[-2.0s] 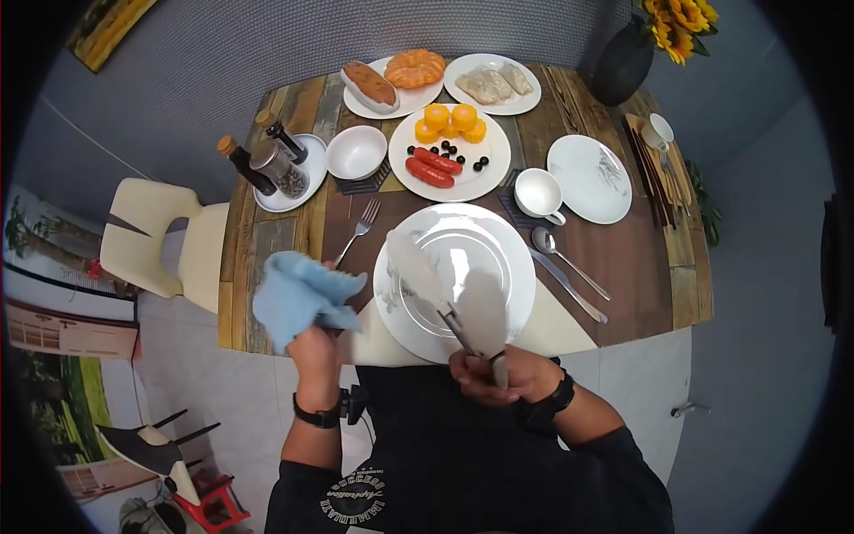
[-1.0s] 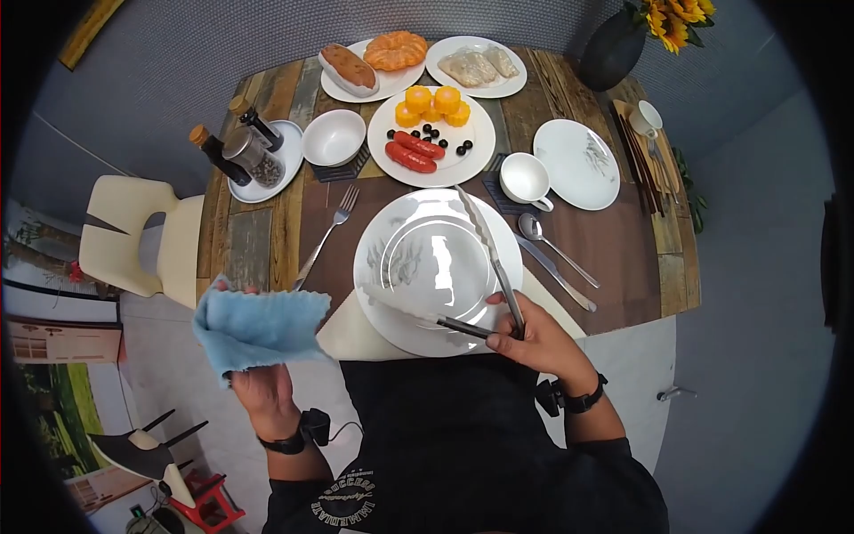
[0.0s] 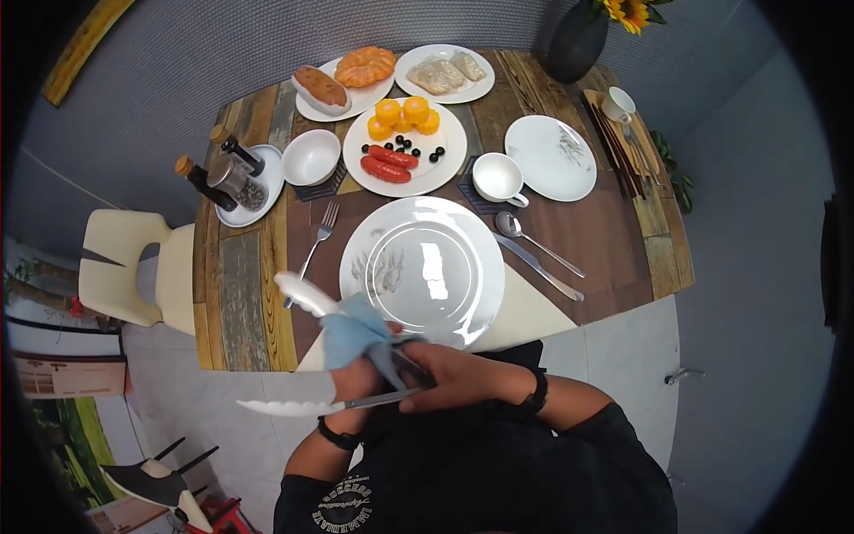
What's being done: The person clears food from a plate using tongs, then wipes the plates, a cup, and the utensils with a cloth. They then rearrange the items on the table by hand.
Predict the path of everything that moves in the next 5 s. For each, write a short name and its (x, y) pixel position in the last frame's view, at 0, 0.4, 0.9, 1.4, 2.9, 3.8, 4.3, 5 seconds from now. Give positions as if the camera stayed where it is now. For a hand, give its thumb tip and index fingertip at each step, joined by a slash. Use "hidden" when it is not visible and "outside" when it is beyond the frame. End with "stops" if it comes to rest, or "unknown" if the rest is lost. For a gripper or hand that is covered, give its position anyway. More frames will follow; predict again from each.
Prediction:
light blue cloth: (358, 334) (263, 331) (268, 357) (306, 391) (305, 376) (374, 343) (401, 336) (430, 362)
metal tongs: (350, 367) (380, 388) (445, 281) (458, 284) stops
small white plate with gray pattern: (550, 158) (550, 158) (550, 158) (550, 158) (578, 217) (420, 366) (406, 368) (428, 292)
left hand: (360, 326)/(383, 320) (253, 317)/(263, 307) (231, 355)/(247, 300) (286, 363)/(274, 328) (262, 379)/(293, 322) (412, 380)/(414, 345) (430, 379)/(436, 342) (446, 402)/(457, 367)
right hand: (404, 411)/(396, 374) (440, 420)/(415, 379) (478, 325)/(490, 278) (523, 279)/(535, 241) (636, 238)/(622, 208) (486, 340)/(454, 325) (476, 336)/(450, 315) (514, 293)/(492, 268)

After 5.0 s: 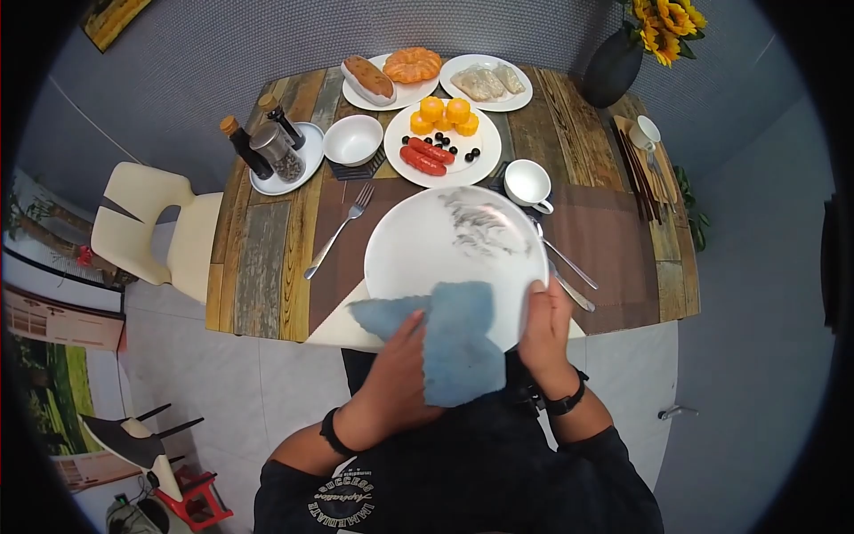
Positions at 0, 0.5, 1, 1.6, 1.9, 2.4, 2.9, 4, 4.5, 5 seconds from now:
light blue cloth: (447, 340) (334, 314) (337, 312) (368, 312) (359, 309) (365, 308) (412, 330) (372, 333) (352, 321) (359, 293)
small white plate with gray pattern: (456, 270) (437, 311) (422, 281) (440, 343) (443, 284) (442, 329) (527, 224) (579, 153) stops
left hand: (457, 383)/(473, 349) (361, 310)/(355, 285) (349, 312)/(348, 287) (386, 322)/(397, 299) (372, 312)/(376, 285) (379, 315)/(391, 286) (409, 326)/(422, 308) (340, 329)/(398, 293) (320, 320)/(373, 279) (321, 293)/(363, 257)
right hand: (537, 281)/(518, 257) (514, 306)/(492, 286) (503, 317)/(486, 281) (475, 315)/(480, 325) (512, 281)/(494, 279) (486, 299)/(488, 309) (601, 242)/(581, 231) (602, 178)/(602, 183) (607, 177)/(617, 178) (522, 307)/(515, 278)

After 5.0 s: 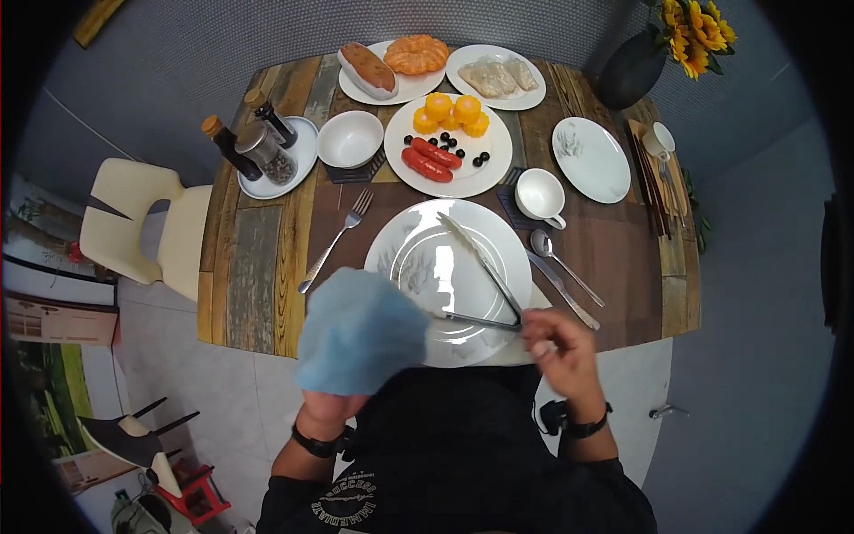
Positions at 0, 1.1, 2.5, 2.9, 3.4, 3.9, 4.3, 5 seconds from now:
light blue cloth: (360, 331) (527, 378) (435, 335) (426, 344) (437, 352) (442, 345) (424, 340) (432, 346)
white bowl: (350, 139) (352, 142) (402, 325) (409, 316) (411, 332) (420, 328) (419, 337) (416, 339)
left hand: (319, 334)/(363, 289) (329, 156)/(332, 171) (380, 345)/(401, 275) (376, 322)/(412, 280) (402, 359)/(399, 285) (400, 348)/(388, 272) (368, 311)/(413, 284) (370, 297)/(429, 291)
right hand: (533, 344)/(527, 310) (562, 392)/(531, 363) (412, 398)/(409, 360) (423, 404)/(419, 388) (424, 394)/(420, 384) (440, 392)/(432, 383) (436, 397)/(433, 389) (431, 392)/(416, 381)

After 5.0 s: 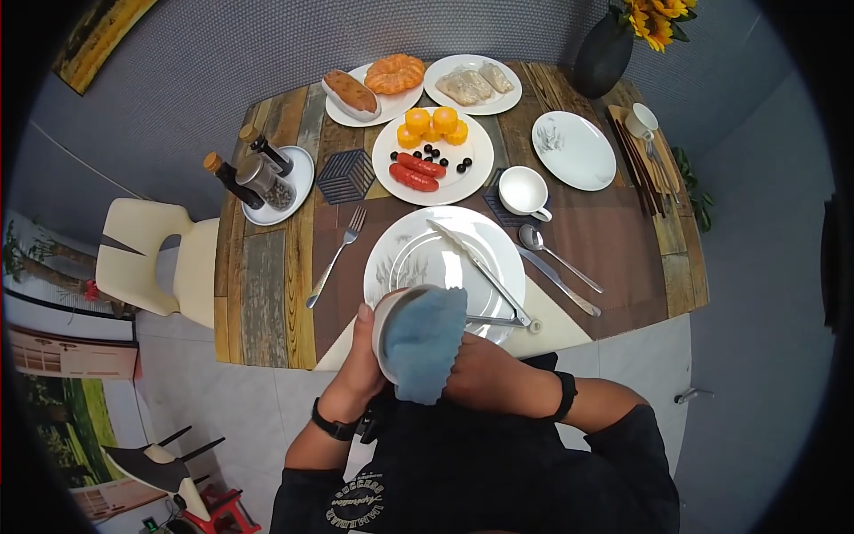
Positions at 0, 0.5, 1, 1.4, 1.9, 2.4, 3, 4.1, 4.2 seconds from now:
light blue cloth: (426, 342) (420, 352) (432, 347) (437, 349) (421, 340) (504, 351) (518, 363) (397, 356) (374, 352)
white bowl: (407, 334) (399, 339) (404, 346) (402, 328) (395, 334) (320, 266) (334, 169) stops
left hand: (362, 299)/(420, 292) (359, 328)/(405, 295) (365, 316)/(417, 307) (427, 368)/(385, 295) (418, 372)/(378, 319) (346, 306)/(305, 295) (346, 197)/(328, 182) (355, 352)/(369, 327) (323, 352)/(338, 327)
right hand: (429, 385)/(413, 376) (423, 395)/(408, 384) (445, 376)/(436, 367) (434, 385)/(426, 378) (425, 393)/(412, 381) (527, 349)/(510, 347) (533, 361)/(517, 361) (446, 349)/(429, 369) (444, 338)/(416, 358)

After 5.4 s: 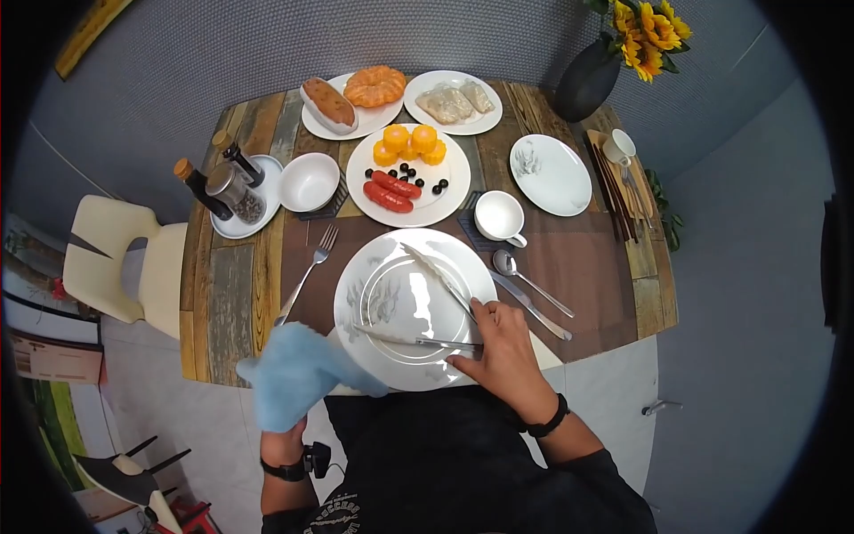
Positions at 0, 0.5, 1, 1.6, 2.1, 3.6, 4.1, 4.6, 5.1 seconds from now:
metal tongs: (435, 315) (435, 313) (431, 310) (456, 288) (484, 162) (471, 153) (454, 292) (464, 283) (467, 165)
yellow corn piece: (423, 139) (423, 139) (423, 139) (423, 139) (423, 139) (432, 130) (403, 277) stops
left hand: (308, 362)/(303, 338) (326, 353)/(313, 339) (316, 355)/(309, 334) (318, 356)/(310, 345) (315, 359)/(306, 353) (316, 353)/(309, 353) (319, 353)/(310, 354) (318, 349)/(310, 353) (312, 349)/(304, 354)
right hand: (458, 357)/(478, 302) (459, 354)/(475, 300) (457, 353)/(472, 299) (473, 338)/(497, 280) (521, 197)/(534, 175) (504, 181)/(513, 168) (497, 318)/(504, 288) (505, 313)/(510, 278) (502, 188)/(514, 173)

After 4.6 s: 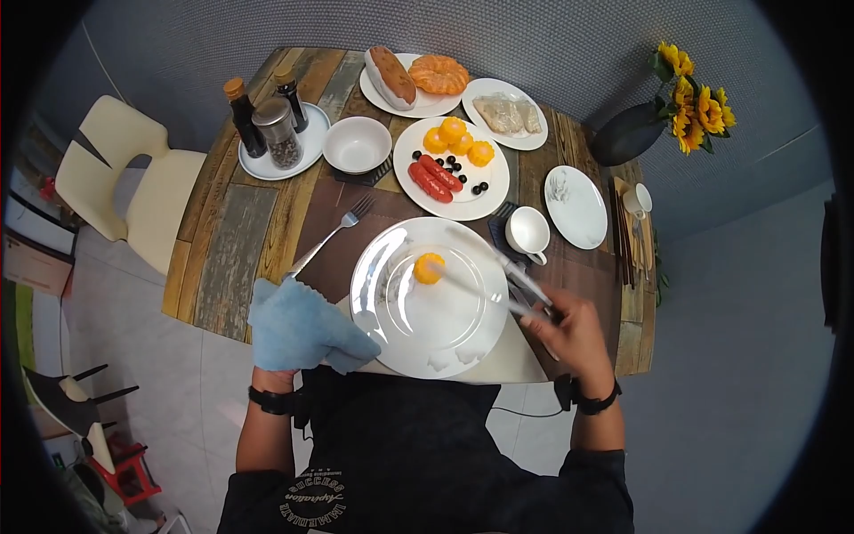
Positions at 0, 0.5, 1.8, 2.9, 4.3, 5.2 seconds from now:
metal tongs: (499, 283) (517, 177) (509, 294) (488, 155) (529, 236) (500, 166)
yellow corn piece: (480, 154) (482, 152) (461, 269) stops
yellow corn piece: (452, 129) (452, 129) (452, 129) (451, 129) (440, 298) (440, 298)
right hand: (527, 320)/(536, 289) (542, 207)/(553, 197) (541, 328)/(548, 303) (515, 187)/(525, 177) (554, 284)/(568, 256) (525, 194)/(534, 185)

